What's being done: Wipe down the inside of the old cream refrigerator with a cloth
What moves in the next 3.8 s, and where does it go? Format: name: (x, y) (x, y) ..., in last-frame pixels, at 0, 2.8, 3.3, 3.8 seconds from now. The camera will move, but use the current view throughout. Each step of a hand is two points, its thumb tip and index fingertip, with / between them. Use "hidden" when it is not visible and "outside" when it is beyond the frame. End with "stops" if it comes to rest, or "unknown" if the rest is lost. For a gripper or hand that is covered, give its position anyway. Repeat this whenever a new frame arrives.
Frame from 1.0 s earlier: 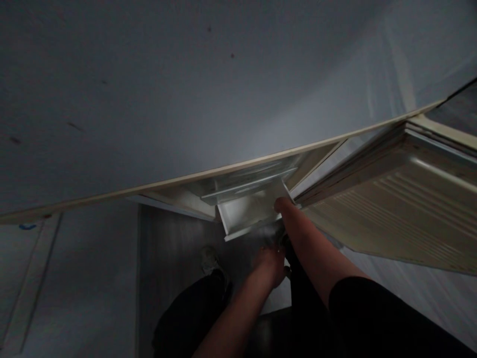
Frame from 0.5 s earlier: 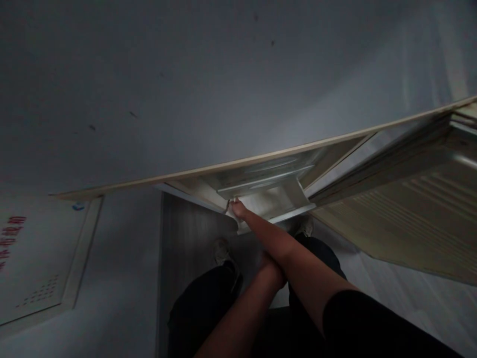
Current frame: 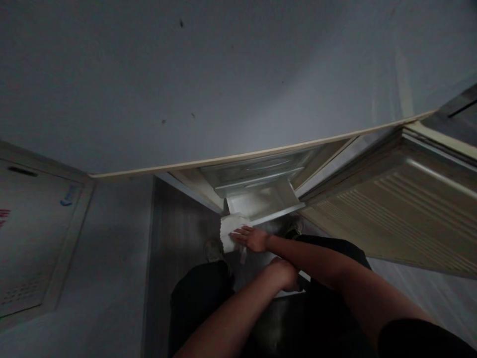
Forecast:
white cloth: (233, 232) hidden hidden (256, 200)
left hand: (301, 290)/(300, 270) (280, 246)/(285, 234) (266, 241)/(271, 221) (253, 239)/(256, 223)

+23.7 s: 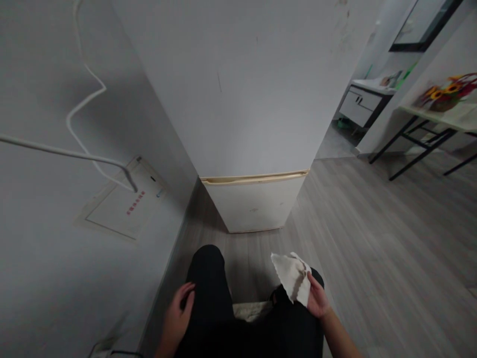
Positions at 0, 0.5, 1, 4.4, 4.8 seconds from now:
white cloth: (293, 275) (288, 266) (290, 268) (314, 298) (294, 297)
small cream freezer door: (256, 204) (256, 204) (256, 204) hidden (251, 220)
large refrigerator door with clear shelves: (250, 85) (250, 85) (250, 99) outside outside
right hand: (307, 274)/(294, 280) (300, 262)/(285, 267) (302, 264)/(286, 268) (338, 299)/(326, 288) (307, 287)/(297, 282)

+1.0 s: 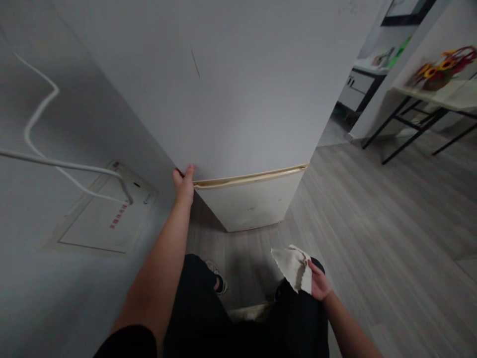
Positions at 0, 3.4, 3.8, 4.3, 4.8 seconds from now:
white cloth: (294, 267) (321, 299) (301, 301) (306, 288) (283, 291)
small cream freezer door: (253, 202) hidden (250, 222) (318, 243) (318, 243)
large refrigerator door with clear shelves: (238, 85) outside stops
right hand: (306, 262)/(290, 267) (347, 298)/(333, 288) (314, 289)/(303, 285) (286, 300)/(284, 290) (299, 316)/(293, 299)

